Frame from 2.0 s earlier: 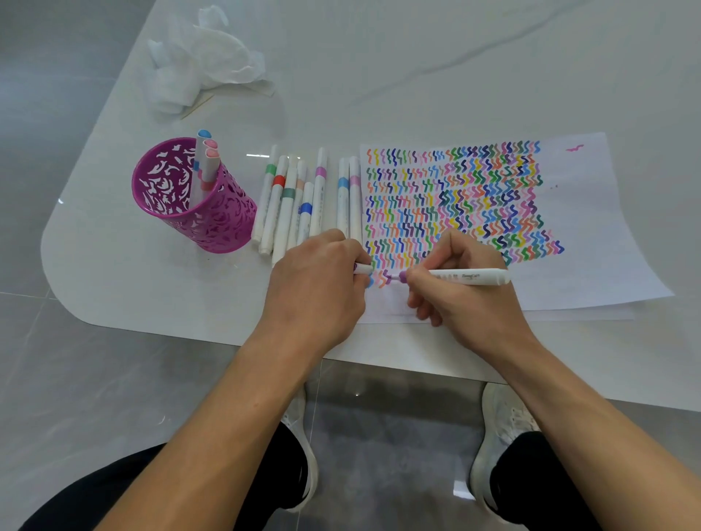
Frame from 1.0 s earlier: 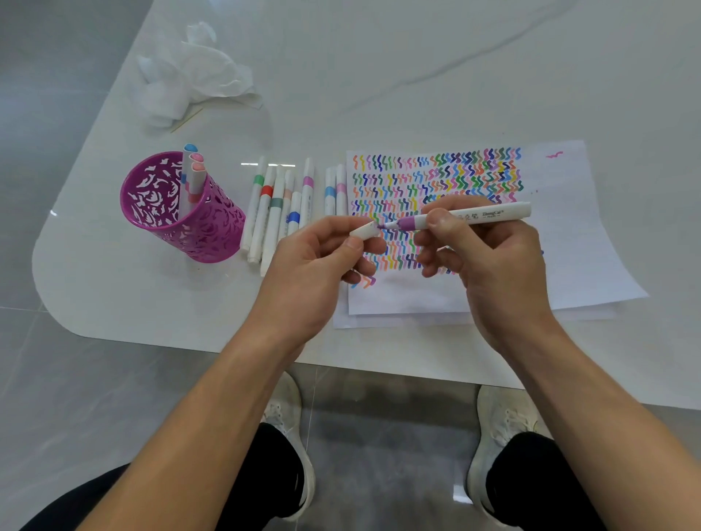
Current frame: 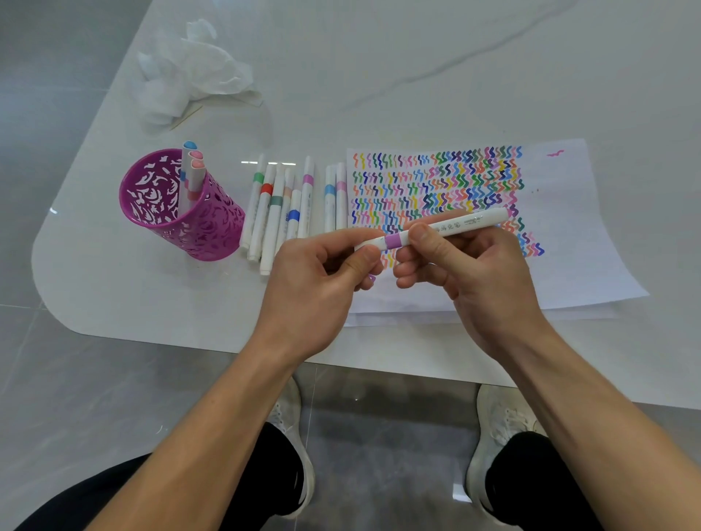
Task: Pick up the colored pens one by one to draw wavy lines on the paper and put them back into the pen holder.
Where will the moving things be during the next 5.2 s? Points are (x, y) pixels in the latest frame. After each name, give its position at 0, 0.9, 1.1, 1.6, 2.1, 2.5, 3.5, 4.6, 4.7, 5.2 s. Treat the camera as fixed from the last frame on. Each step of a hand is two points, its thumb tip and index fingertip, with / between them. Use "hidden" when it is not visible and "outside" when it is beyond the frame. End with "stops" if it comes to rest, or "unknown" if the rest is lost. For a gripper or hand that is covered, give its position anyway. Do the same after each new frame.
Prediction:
white marker with purple band: (438, 230) (215, 155) (172, 163) (177, 175) (189, 197) stops
white cap with purple end: (370, 245) (161, 140) (123, 134) (182, 160) (199, 176) stops
white marker with light blue band: (330, 205) (330, 205) (330, 205) (330, 205) (330, 205) (330, 205) (320, 218) (380, 208) (406, 224) (402, 248)
white cap with light blue end: (330, 174) (330, 174) (330, 174) (330, 174) (330, 174) (330, 174) (320, 185) (391, 168) (422, 185) (377, 225)
left hand: (372, 248)/(383, 232) (180, 136)/(165, 125) (136, 142)/(97, 104) (182, 161)/(164, 129) (215, 194)/(187, 167) (259, 204)/(255, 190) (332, 247)/(317, 246) (371, 254)/(366, 230) (391, 270)/(386, 245) (380, 239)/(370, 198)
right hand: (416, 229)/(405, 234) (436, 218)/(422, 230) (434, 218)/(421, 230) (426, 221)/(414, 228) (430, 219)/(417, 228) (430, 222)/(417, 230) (434, 226)/(424, 233) (426, 212)/(410, 226) (426, 211)/(407, 228) (395, 250)/(400, 248)

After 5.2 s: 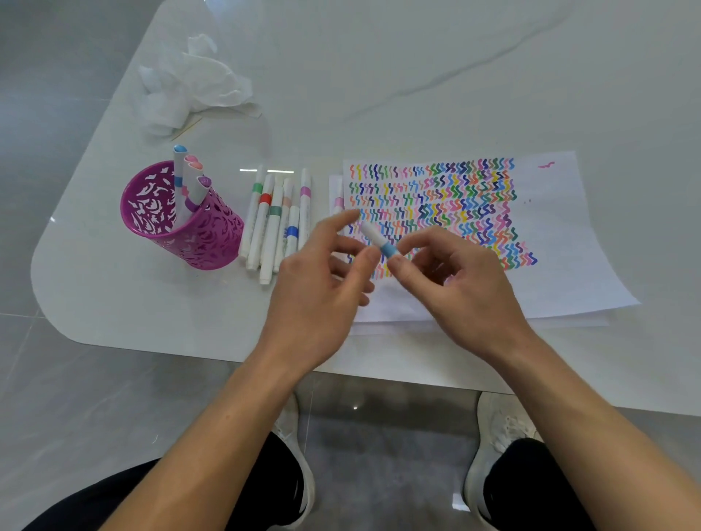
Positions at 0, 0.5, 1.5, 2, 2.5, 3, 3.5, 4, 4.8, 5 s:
white marker with light blue band: (396, 257) (419, 280) (425, 277) (423, 228) (431, 250) (429, 288) (423, 288) (429, 295) (456, 247) (460, 240)
white cap with light blue end: (372, 234) (384, 273) (385, 265) (337, 246) (346, 281) (350, 283) (351, 282) (352, 282) (344, 239) (348, 235)
left hand: (375, 248)/(365, 209) (391, 273)/(396, 261) (378, 261)/(383, 248) (345, 247)/(345, 229) (368, 282)/(358, 264) (366, 283)/(354, 267) (366, 281)/(355, 262) (370, 282)/(355, 259) (349, 240)/(352, 228) (346, 234)/(352, 226)
right hand: (390, 259)/(395, 257) (389, 279)/(396, 281) (386, 270)/(420, 292) (430, 243)/(410, 234) (399, 258)/(395, 264) (391, 281)/(403, 283) (385, 278)/(394, 285) (385, 286)/(398, 292) (407, 245)/(412, 237) (421, 232)/(413, 226)

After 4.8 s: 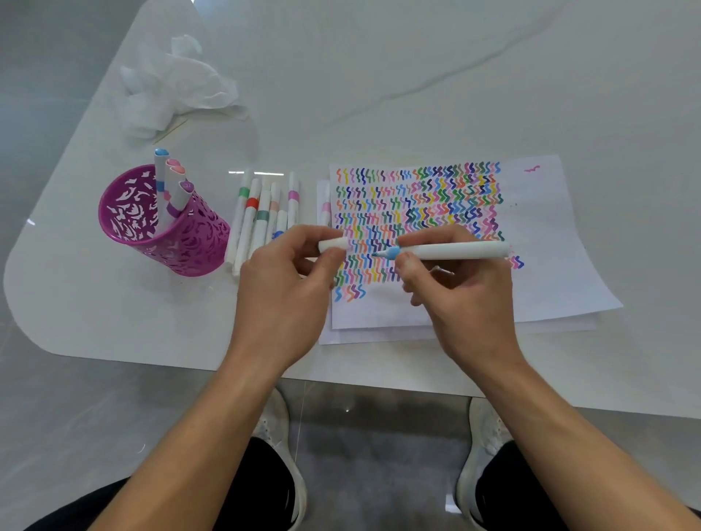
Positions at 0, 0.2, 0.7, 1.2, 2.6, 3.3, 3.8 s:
white marker with light blue band: (446, 252) (450, 245) (435, 252) (449, 247) (410, 239) (150, 195) (111, 206)
white cap with light blue end: (333, 244) (337, 241) (359, 253) (351, 254) (345, 245) (80, 165) (62, 167)
left hand: (337, 245)/(341, 233) (334, 239)/(341, 231) (357, 256)/(369, 244) (353, 253)/(365, 244) (344, 245)/(360, 235) (62, 156)/(68, 140) (30, 161)/(56, 131)
right hand: (397, 250)/(401, 242) (411, 237)/(403, 231) (397, 251)/(391, 245) (409, 242)/(418, 243) (388, 252)/(385, 245) (410, 241)/(408, 230) (403, 246)/(398, 232)

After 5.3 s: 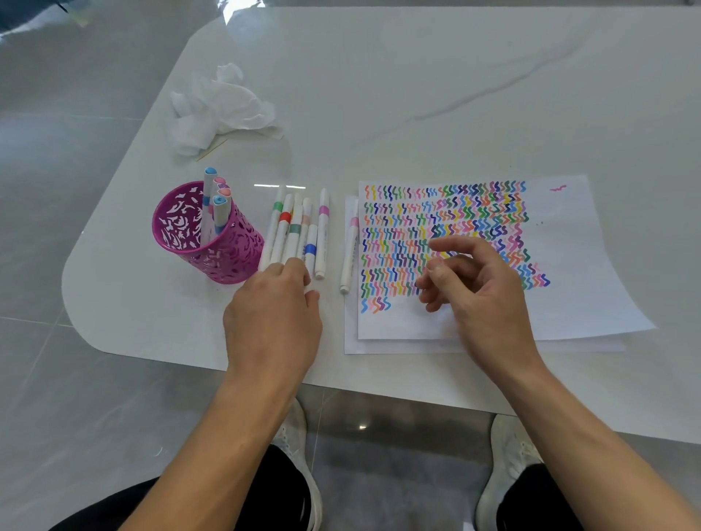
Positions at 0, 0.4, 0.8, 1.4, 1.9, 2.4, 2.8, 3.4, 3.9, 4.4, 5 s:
white marker with dark blue band: (309, 265) (313, 271) (353, 263) (433, 283) (437, 298) (440, 323) (434, 323) (439, 311) (413, 287) (444, 315) (438, 321)
white cap with dark blue end: (312, 234) (316, 238) (357, 222) (414, 239) (395, 286) (403, 312) (398, 312) (393, 296) (363, 288) (366, 298) (366, 299)
left hand: (312, 282)/(303, 277) (319, 285)/(304, 272) (361, 290)/(342, 267) (406, 285)/(394, 254) (402, 288)/(410, 271) (406, 307)/(410, 303) (397, 305)/(405, 305) (392, 295)/(393, 281) (371, 292)/(368, 272) (381, 298)/(371, 283) (381, 299)/(367, 278)
right hand: (433, 262)/(432, 248) (435, 262)/(432, 248) (419, 263)/(417, 255) (414, 273)/(413, 268) (416, 298)/(420, 301) (408, 315)/(426, 333) (399, 313)/(433, 337) (402, 300)/(453, 331) (441, 284)/(420, 264) (412, 301)/(423, 295) (403, 304)/(425, 307)

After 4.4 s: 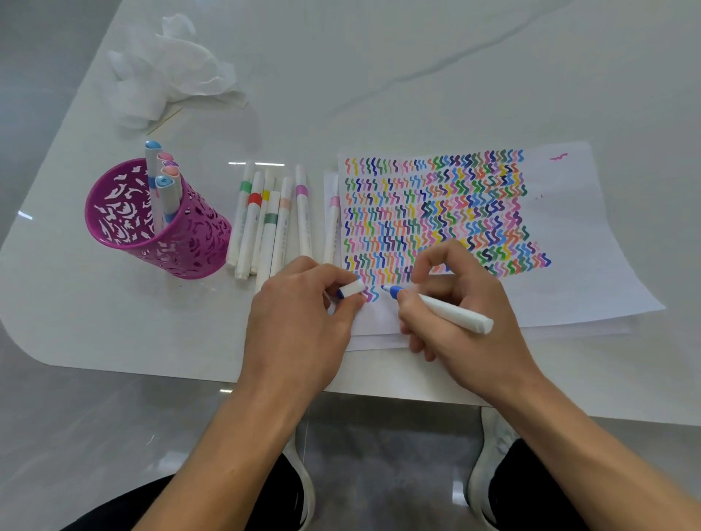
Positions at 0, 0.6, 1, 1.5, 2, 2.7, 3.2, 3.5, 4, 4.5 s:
white marker with dark blue band: (440, 309) (435, 314) (441, 318) (461, 266) (447, 255) (438, 252) (382, 229) (270, 175) (78, 178) (173, 208)
white cap with dark blue end: (350, 289) (351, 290) (352, 290) (348, 271) (370, 275) (371, 276) (323, 249) (217, 199) (10, 152) (169, 179)
left hand: (367, 289)/(355, 272) (367, 290)/(352, 266) (369, 289)/(348, 264) (354, 273)/(351, 251) (374, 272)/(383, 261) (365, 277)/(384, 268) (329, 248)/(340, 232) (227, 198)/(217, 176) (8, 169)/outside (157, 202)/(140, 163)
right hand: (403, 292)/(415, 286) (392, 296)/(418, 298) (394, 302)/(422, 304) (413, 262)/(414, 248) (424, 250)/(402, 252) (413, 252)/(404, 261) (398, 247)/(389, 248) (416, 238)/(407, 234) (416, 234)/(409, 225) (411, 236)/(408, 231)

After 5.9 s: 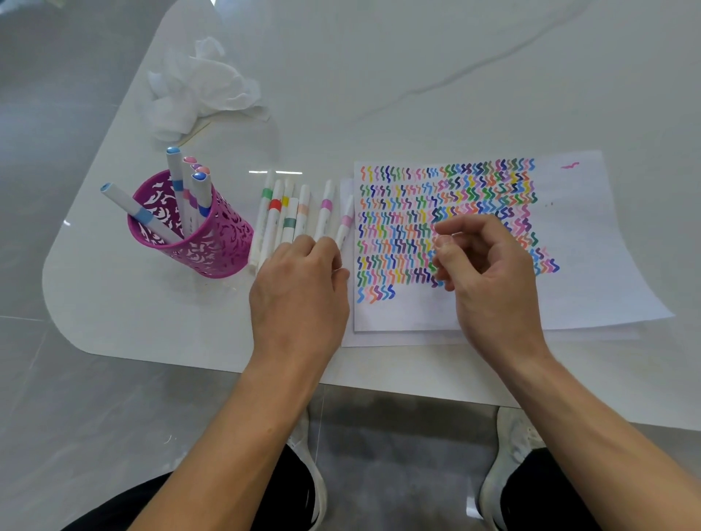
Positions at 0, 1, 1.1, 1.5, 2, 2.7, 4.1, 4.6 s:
white marker with light pink band: (341, 239) (392, 227) (413, 233) (427, 255) (419, 278) (420, 296) (442, 285) (448, 301)
white cap with light pink end: (350, 206) (400, 187) (423, 197) (422, 202) (372, 274) (388, 290) (348, 275) (356, 288)
left hand: (344, 262)/(332, 257) (387, 261)/(382, 245) (405, 276)/(402, 257) (392, 255)/(390, 236) (378, 270)/(379, 262) (379, 283)/(391, 277) (363, 279)/(358, 260) (371, 292)/(362, 274)
right hand: (442, 239)/(438, 232) (420, 239)/(410, 239) (418, 237)/(406, 242) (417, 243)/(405, 245) (402, 283)/(398, 266) (385, 293)/(428, 306) (401, 283)/(409, 279) (404, 291)/(419, 292)

